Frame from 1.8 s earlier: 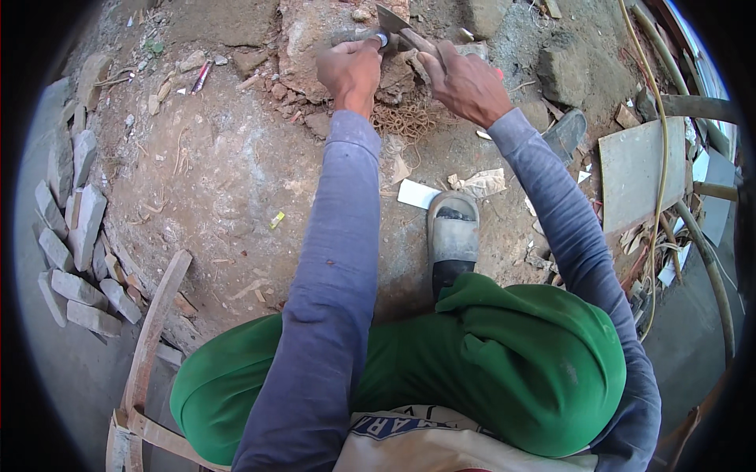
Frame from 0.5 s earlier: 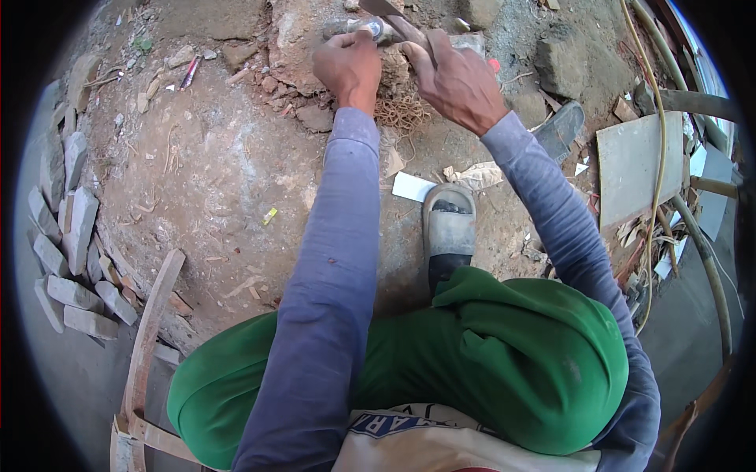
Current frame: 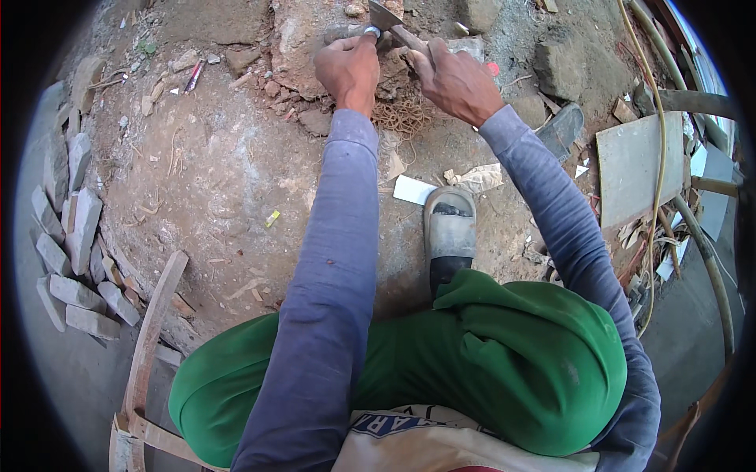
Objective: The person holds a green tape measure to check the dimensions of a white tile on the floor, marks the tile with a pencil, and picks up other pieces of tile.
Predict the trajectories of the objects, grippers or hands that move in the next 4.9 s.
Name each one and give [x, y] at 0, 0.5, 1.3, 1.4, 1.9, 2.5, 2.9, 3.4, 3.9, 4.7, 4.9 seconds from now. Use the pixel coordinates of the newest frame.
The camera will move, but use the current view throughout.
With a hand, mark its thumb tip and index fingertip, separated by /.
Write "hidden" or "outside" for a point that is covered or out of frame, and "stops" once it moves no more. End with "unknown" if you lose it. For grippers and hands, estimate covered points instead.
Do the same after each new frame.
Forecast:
wooden-handled hatchet: [409, 39] [406, 37] [408, 39] [411, 31] [451, 72] [468, 102] [469, 100] [419, 52] [406, 44] [405, 49] [410, 41]
right hand: [416, 57]/[439, 58] [410, 51]/[435, 51] [413, 48]/[436, 47] [416, 51]/[439, 50] [446, 91]/[461, 101] [467, 118]/[467, 132] [467, 116]/[467, 130] [423, 75]/[441, 83] [412, 69]/[434, 68] [414, 69]/[436, 73] [418, 64]/[439, 66]

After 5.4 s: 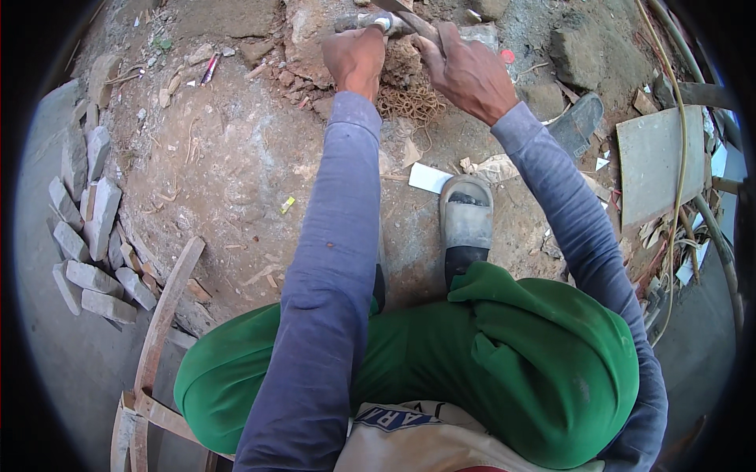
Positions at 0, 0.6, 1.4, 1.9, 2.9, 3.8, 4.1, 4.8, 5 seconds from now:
wooden-handled hatchet: [418, 26] [418, 30] [443, 44] [466, 122] [465, 115] [417, 27] [408, 26] [414, 33] [425, 31]
small silver metal disc: [382, 24] [382, 26] [384, 23] [407, 13] outside [372, 28] [373, 27] stops
left hand: [380, 31]/[381, 36] [382, 30]/[382, 36] [385, 26]/[370, 34] [407, 18]/[399, 5] [473, 12]/outside [373, 28]/[367, 29] [368, 31]/[368, 32] [367, 31]/[365, 32] [375, 32]/[374, 31]
right hand: [424, 49]/[448, 49] [427, 48]/[451, 48] [442, 62]/[463, 66] [466, 126]/[464, 148] [466, 121]/[461, 141] [429, 47]/[452, 50] [424, 48]/[448, 48] [423, 53]/[448, 54] [434, 54]/[458, 54]

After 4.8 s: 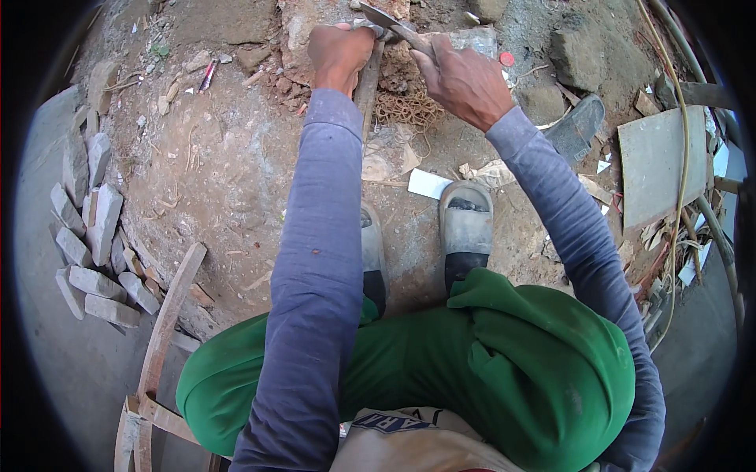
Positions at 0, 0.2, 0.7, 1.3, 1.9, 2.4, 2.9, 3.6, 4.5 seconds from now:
wooden-handled hatchet: [409, 37] [420, 35] [422, 25] [418, 28] [418, 29] [447, 28] [455, 40] [474, 38] [371, 64]
small silver metal disc: [376, 32] [373, 30] [375, 29] [377, 29] [377, 29] [372, 27] [379, 25] [385, 25] [299, 54]
left hand: [362, 35]/[360, 36] [370, 37]/[369, 36] [371, 33]/[372, 34] [370, 37]/[375, 35] [370, 37]/[373, 37] [369, 35]/[368, 32] [380, 26]/[374, 21] [384, 27]/[378, 19] [299, 43]/[301, 43]
right hand: [418, 57]/[444, 58] [429, 58]/[455, 57] [435, 36]/[446, 33] [418, 33]/[429, 29] [418, 34]/[429, 28] [437, 32]/[447, 31] [461, 57]/[463, 46] [468, 55]/[477, 34] [370, 106]/[390, 90]

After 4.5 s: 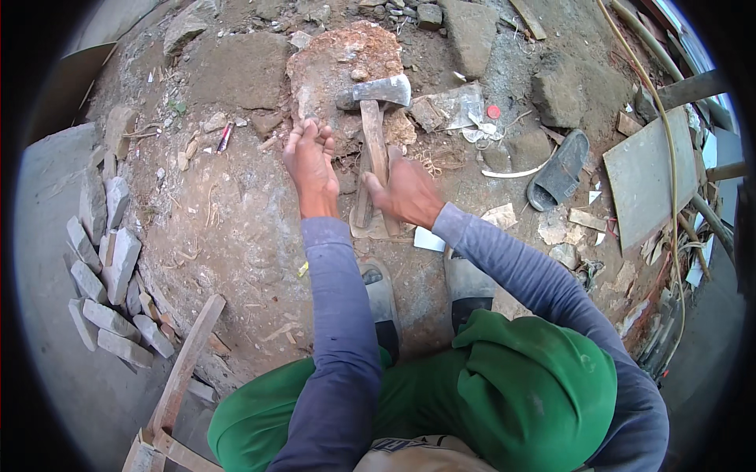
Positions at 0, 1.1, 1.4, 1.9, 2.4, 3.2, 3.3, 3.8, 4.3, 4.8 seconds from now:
wooden-handled hatchet: [374, 130] [266, 82] [266, 82] hidden hidden hidden hidden hidden hidden hidden

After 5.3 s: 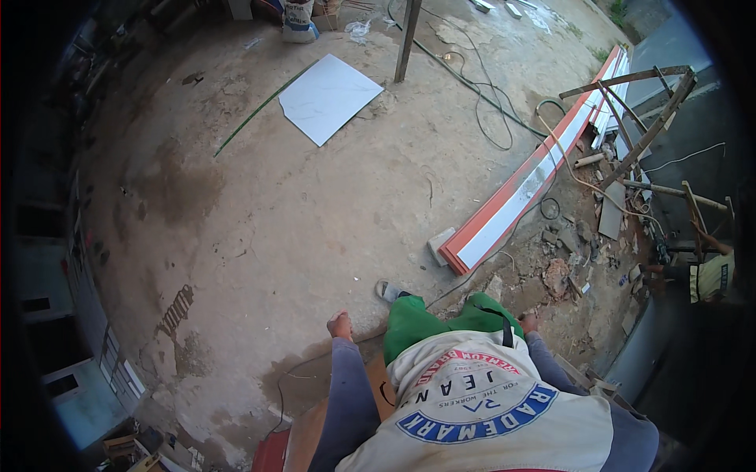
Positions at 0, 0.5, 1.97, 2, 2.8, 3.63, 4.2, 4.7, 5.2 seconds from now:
left hand: [348, 309]/[350, 307] [387, 304]/[390, 305] [365, 291]/[369, 291] [360, 293]/[364, 293] [343, 257]/[345, 262] [296, 201]/[296, 204] [239, 152]/[243, 155] [258, 127]/[262, 130] [218, 166]/[218, 171]
right hand: [517, 324]/[522, 322] [525, 330]/[530, 335] [530, 307]/[538, 311] [527, 303]/[534, 306] [476, 261]/[482, 269] [460, 146]/[460, 150] [377, 215]/[378, 224] [373, 207]/[375, 214] [351, 101]/[352, 102]

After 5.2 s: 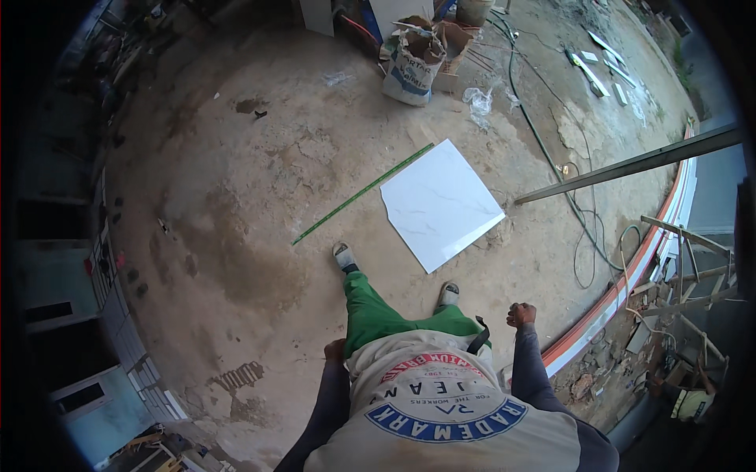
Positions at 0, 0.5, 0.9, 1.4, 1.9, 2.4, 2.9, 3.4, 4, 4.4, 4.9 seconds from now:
green tape measure strip: [360, 194] [360, 194] [360, 194] [360, 194] [360, 194] [360, 194] [360, 194] [377, 184] [329, 176] [361, 183] [361, 183]
left hand: [343, 339]/[341, 340] [272, 270]/[275, 273] [263, 189]/[264, 192] [301, 80]/[302, 82] [360, 60]/[362, 64] [357, 56]/[361, 55] [390, 106]/[388, 103] [409, 134]/[408, 132] [451, 139]/[457, 139] [472, 159]/[466, 156] [475, 150]/[469, 147]
right hand: [509, 306]/[509, 306] [433, 269]/[439, 275] [402, 214]/[404, 221] [433, 121]/[431, 123] [298, 158]/[296, 160] [309, 81]/[305, 84] [344, 150]/[343, 151] [360, 188]/[362, 190] [305, 182]/[305, 183] [387, 201]/[385, 200] [388, 218]/[389, 215]

